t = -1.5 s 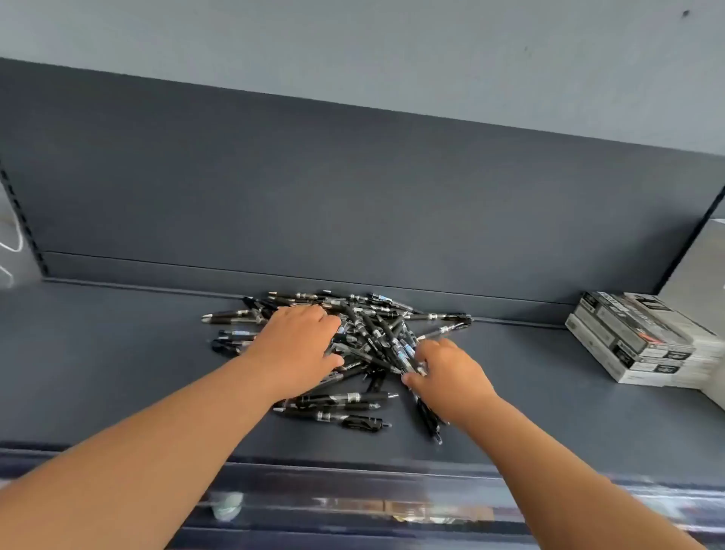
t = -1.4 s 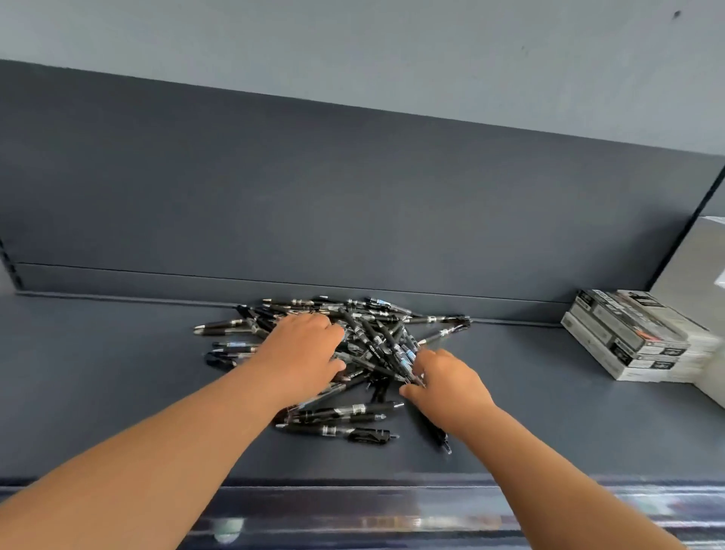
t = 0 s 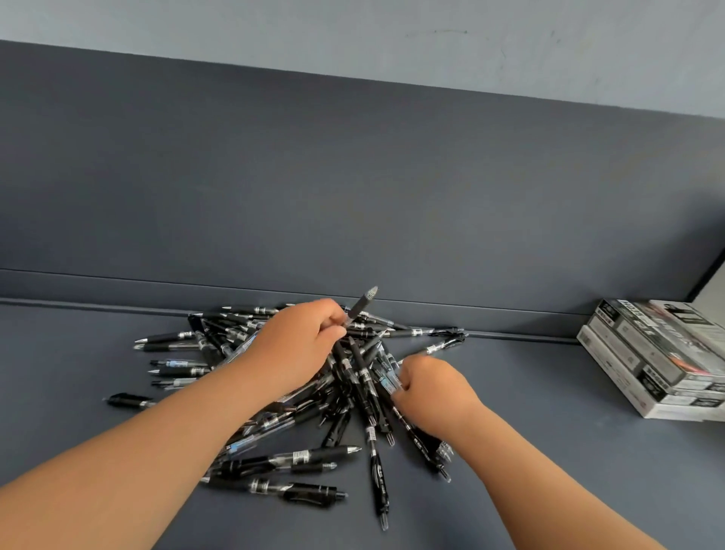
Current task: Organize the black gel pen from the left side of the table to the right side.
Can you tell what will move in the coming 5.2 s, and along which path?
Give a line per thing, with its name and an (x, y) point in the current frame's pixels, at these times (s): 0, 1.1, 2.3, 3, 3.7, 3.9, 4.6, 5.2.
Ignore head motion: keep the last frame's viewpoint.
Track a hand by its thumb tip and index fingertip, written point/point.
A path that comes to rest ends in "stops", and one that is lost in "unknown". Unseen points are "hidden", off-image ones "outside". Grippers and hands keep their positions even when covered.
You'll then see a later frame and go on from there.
pair of clear gel pens: (353, 311) (218, 364) (234, 319) (129, 310) outside outside outside outside
bunch of three clear gel pens: (391, 378) (397, 407) (388, 353) (266, 266) (22, 355) (1, 355) outside outside
left hand: (341, 323)/(350, 320) (224, 361)/(219, 360) (234, 336)/(235, 340) (136, 321)/(143, 325) outside outside outside (68, 336)/(65, 287)
right hand: (404, 388)/(412, 389) (401, 388)/(395, 386) (380, 326)/(371, 318) (272, 272)/(269, 279) (10, 342)/outside outside/(6, 322) (9, 349)/(40, 327) (131, 328)/(148, 296)

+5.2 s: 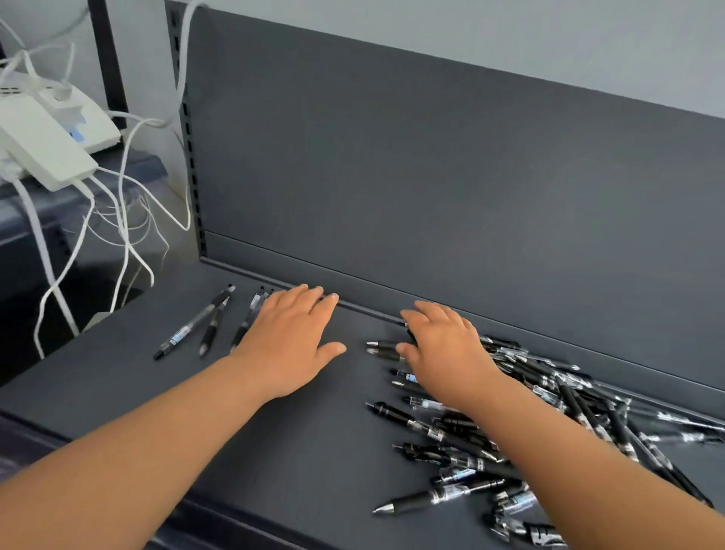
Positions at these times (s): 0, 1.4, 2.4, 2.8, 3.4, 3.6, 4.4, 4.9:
bunch of clear gel pens: hidden (401, 361) (477, 352) (484, 400) (471, 431) (452, 382) (232, 303) (240, 332)
small bunch of clear gel pens: hidden hidden (540, 423) (531, 478) (528, 456) (560, 410) (295, 320) (290, 329)
left hand: (347, 335)/(337, 283) (375, 341)/(376, 350) (458, 353)/(450, 372) (466, 408)/(451, 416) (445, 425)/(430, 433) (426, 379)/(400, 393) (207, 312)/(203, 328) (256, 330)/(226, 295)
right hand: (396, 339)/(400, 306) (467, 411)/(466, 393) (559, 449)/(574, 444) (562, 495)/(554, 478) (557, 462)/(543, 447) (578, 427)/(594, 429) (285, 329)/(305, 326) (280, 353)/(299, 313)

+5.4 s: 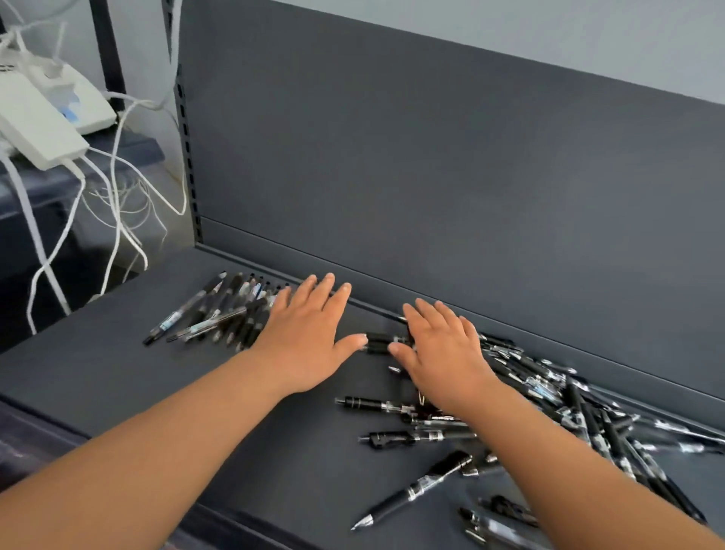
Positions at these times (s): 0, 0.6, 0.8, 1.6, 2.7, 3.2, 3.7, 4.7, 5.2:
bunch of black gel pens: hidden hidden hidden (411, 334) (469, 371) (619, 375) outside outside outside
black gel pen: hidden hidden hidden (495, 367) (540, 397) (648, 391) outside outside outside
left hand: (364, 329)/(348, 275) (418, 358)/(412, 350) (425, 360)/(413, 340) (391, 337)/(390, 331) (444, 367)/(448, 356) (541, 376)/(549, 387) outside outside (653, 437)/(630, 378)
right hand: (390, 338)/(406, 297) (486, 369)/(475, 348) (492, 362)/(482, 349) (512, 374)/(496, 354) (544, 406)/(541, 393) (650, 398)/(646, 396) outside outside outside/(704, 426)

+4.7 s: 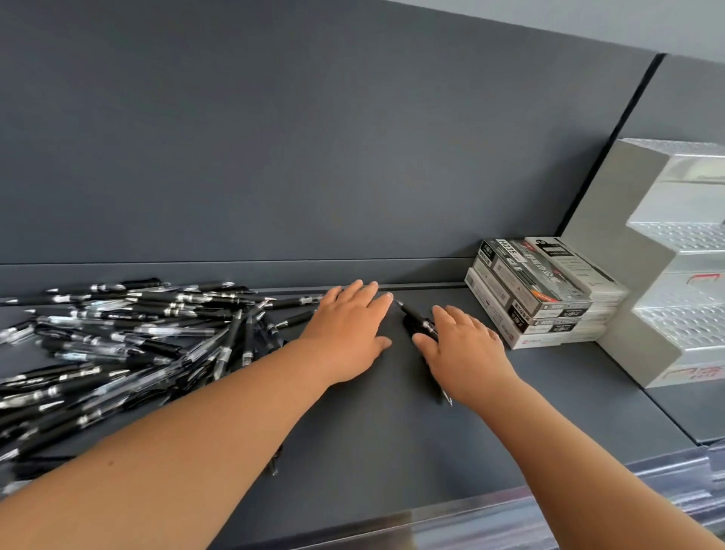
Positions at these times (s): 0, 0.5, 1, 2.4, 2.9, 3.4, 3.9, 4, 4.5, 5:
pair of black gel pens: hidden (279, 312) (285, 314) (299, 318) (299, 318) (299, 318) hidden hidden hidden hidden
small bunch of black gel pens: hidden (284, 349) (284, 349) (307, 366) (332, 340) (317, 335) (312, 336) (353, 364) hidden hidden
clear gel pen with gray grip: hidden hidden hidden hidden (256, 367) (227, 302) (33, 291) outside outside outside
left hand: (391, 331)/(389, 282) (234, 317)/(225, 271) (244, 328)/(241, 308) (242, 338)/(250, 302) (280, 338)/(301, 334) (258, 302)/(263, 298) (126, 286)/(133, 282) (85, 288)/(92, 284) outside outside
right hand: (414, 330)/(432, 306) (337, 314)/(321, 288) (324, 320)/(334, 312) (324, 361)/(322, 345) (362, 341)/(352, 331) (315, 352)/(310, 346) (315, 332)/(325, 320) (249, 321)/(269, 293) outside outside

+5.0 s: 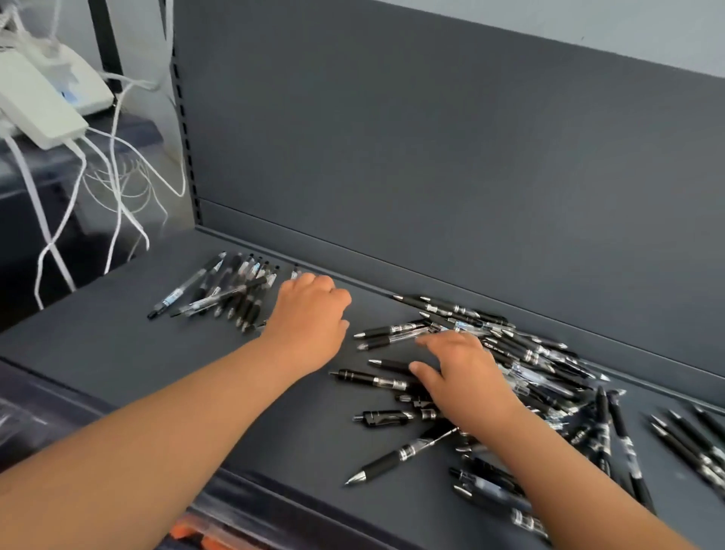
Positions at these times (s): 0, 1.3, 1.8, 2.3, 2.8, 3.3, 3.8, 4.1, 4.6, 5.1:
clear gel pen with black grip: hidden (420, 325) (398, 327) (311, 318) stops
black gel pen: (392, 329) (355, 318) (325, 313) (302, 287) (381, 319) (375, 343) (474, 334) (477, 349) (470, 366) (468, 362)
left hand: (348, 314)/(348, 295) (345, 326)/(342, 321) (315, 317)/(314, 321) (297, 299)/(296, 303) (373, 326)/(366, 328) (373, 347)/(367, 331) (369, 338)/(368, 332) (414, 366)/(416, 354) (366, 386)/(369, 381) (365, 387)/(367, 383)
right hand: (410, 358)/(413, 331) (406, 315)/(410, 324) (382, 318)/(394, 331) (342, 311)/(334, 312) (393, 311)/(391, 313) (387, 325)/(387, 333) (469, 319)/(468, 304) (490, 361)/(469, 342) (496, 384)/(467, 369) (493, 381)/(470, 368)

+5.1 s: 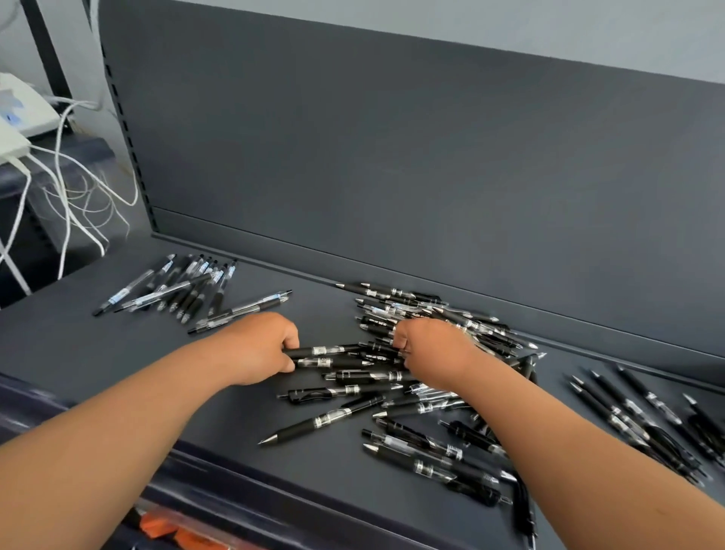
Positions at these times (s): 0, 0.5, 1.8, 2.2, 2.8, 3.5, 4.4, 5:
black gel pen: (394, 337) (474, 326) outside hidden hidden hidden hidden hidden
black gel pen: (325, 350) (390, 304) (690, 419) (687, 420) (681, 423) stops
black gel pen: hidden (515, 457) (515, 457) (515, 457) (515, 457) (512, 412) (517, 400) (531, 394)
pair of black gel pens: hidden hidden hidden hidden (544, 488) (544, 488) (584, 461) (608, 475)
left hand: (293, 364)/(295, 360) (367, 326)/(366, 323) (689, 430)/(649, 418) (638, 404)/(610, 354) (491, 382)/(478, 354) (482, 404)/(490, 401) (506, 419)/(489, 413) (518, 437)/(508, 420)
right hand: (415, 352)/(397, 342) (470, 331)/(469, 317) outside (662, 403)/(662, 370) (537, 406)/(543, 396) (537, 406)/(552, 394) (548, 444)/(581, 453) (586, 454)/(606, 467)

